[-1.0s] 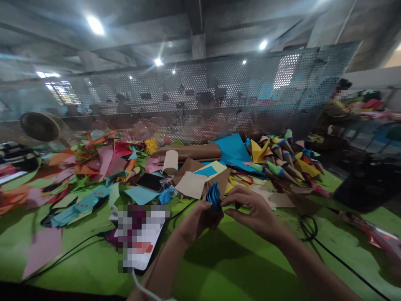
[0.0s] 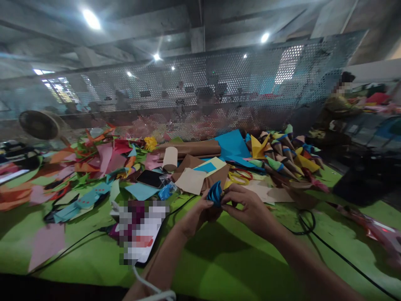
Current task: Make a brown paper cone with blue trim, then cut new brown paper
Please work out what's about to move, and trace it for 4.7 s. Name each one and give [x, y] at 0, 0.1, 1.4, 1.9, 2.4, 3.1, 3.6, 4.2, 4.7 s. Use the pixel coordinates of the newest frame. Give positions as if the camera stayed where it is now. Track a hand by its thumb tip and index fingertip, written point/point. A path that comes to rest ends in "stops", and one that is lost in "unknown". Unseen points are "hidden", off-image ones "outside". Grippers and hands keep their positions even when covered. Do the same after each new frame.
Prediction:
left hand: [215, 203]/[216, 203] [214, 203]/[218, 201] [214, 201]/[216, 202] [215, 204]/[218, 196] [217, 206]/[219, 200] [216, 207]/[218, 202] [217, 207]/[219, 200] [214, 202]/[217, 197] [209, 199]/[212, 195]
right hand: [223, 204]/[222, 209] [223, 202]/[222, 205] [223, 203]/[222, 208] [226, 197]/[227, 198] [226, 198]/[228, 196] [223, 202]/[221, 202] [224, 202]/[223, 206] [224, 200]/[222, 199] [222, 204]/[216, 204]

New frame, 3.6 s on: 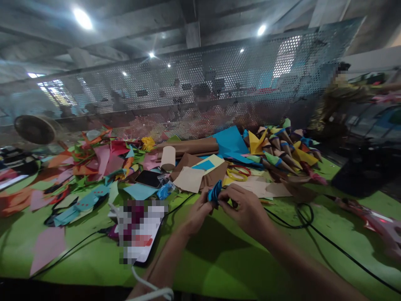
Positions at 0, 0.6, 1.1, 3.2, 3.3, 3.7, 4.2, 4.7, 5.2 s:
brown paper cone with blue trim: [214, 194] [211, 192] [207, 189] [208, 191] [208, 191] [210, 192] stops
pink hot glue gun: [375, 221] [375, 221] [375, 221] hidden [357, 210] [270, 206] [253, 202] stops
left hand: [214, 204]/[217, 197] [212, 200]/[215, 194] [207, 197]/[210, 193] [209, 200]/[211, 191] [210, 200]/[211, 190] [211, 201]/[213, 190] stops

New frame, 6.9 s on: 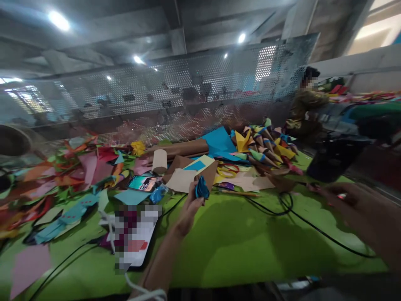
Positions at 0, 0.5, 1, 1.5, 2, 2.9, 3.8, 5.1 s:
brown paper cone with blue trim: [201, 189] [203, 190] [205, 191] [206, 191] [206, 191] [204, 188] [202, 185] [209, 195]
left hand: [203, 197]/[207, 189] [205, 200]/[206, 190] [207, 200]/[208, 191] [205, 200]/[208, 189] [205, 199]/[208, 190] [202, 193]/[204, 188] [196, 184]/[205, 184] [208, 205]/[205, 193]
right hand: [310, 192]/[312, 191] [218, 196]/[210, 194] [215, 197]/[210, 200] [215, 196]/[212, 201] [215, 196]/[214, 203] [215, 196]/[210, 196] [217, 190]/[215, 183] [287, 198]/[284, 186]

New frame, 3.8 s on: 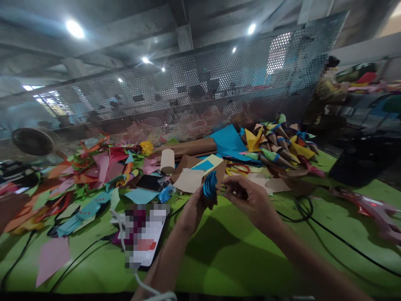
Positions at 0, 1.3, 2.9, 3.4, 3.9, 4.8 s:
brown paper cone with blue trim: [210, 187] [218, 198] [221, 222] [221, 221] stops
pink hot glue gun: [370, 207] [370, 207] [283, 208] [274, 216] [267, 217] [273, 219]
left hand: [203, 186]/[213, 186] [216, 208]/[213, 196] [216, 200]/[216, 215] [216, 199]/[214, 215] [216, 198]/[211, 212] [215, 199]/[213, 211]
right hand: [226, 192]/[223, 186] [307, 204]/[303, 191] [287, 224]/[286, 225] [270, 231]/[265, 219] [262, 230]/[257, 221] [269, 234]/[263, 221]

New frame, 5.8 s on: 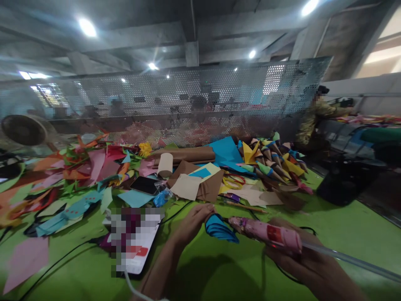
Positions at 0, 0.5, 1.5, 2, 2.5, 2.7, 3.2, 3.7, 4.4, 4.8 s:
brown paper cone with blue trim: [217, 227] [218, 227] [217, 226] [219, 225] [220, 223] [223, 222] [222, 223] [221, 227] [220, 227] [221, 216]
pink hot glue gun: [268, 233] [263, 231] [263, 229] [336, 221] [351, 229] stops
right hand: [265, 244]/[265, 241] [262, 244]/[257, 239] [262, 243]/[256, 235] [322, 224]/[315, 231] [349, 228]/[359, 232] [311, 223]/[304, 213] [229, 227]/[229, 224] [228, 227]/[227, 226] [227, 222]/[225, 223] [228, 219]/[229, 203]

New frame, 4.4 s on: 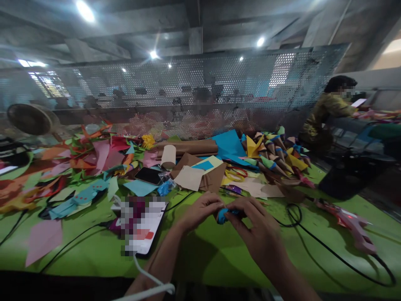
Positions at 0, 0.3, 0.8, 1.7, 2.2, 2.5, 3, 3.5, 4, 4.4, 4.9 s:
brown paper cone with blue trim: [222, 215] [224, 205] [220, 196] [222, 188] [221, 186] [220, 185] [220, 184] [219, 181] [219, 181] stops
left hand: [224, 204]/[221, 213] [219, 195]/[222, 205] [213, 189]/[220, 201] [218, 195]/[220, 198] [216, 192]/[219, 197] [215, 189]/[220, 193] [216, 191]/[218, 193] [216, 190]/[217, 187] [216, 190]/[217, 190] [215, 190]/[216, 189] [212, 188]/[215, 189]
right hand: [230, 211]/[227, 211] [231, 207]/[232, 193] [230, 206]/[226, 208] [229, 201]/[224, 199] [227, 203]/[221, 198] [234, 200]/[228, 194] [229, 200]/[222, 195] [229, 199]/[222, 191] [228, 200]/[222, 192] [226, 200]/[221, 193] [226, 204]/[218, 194]

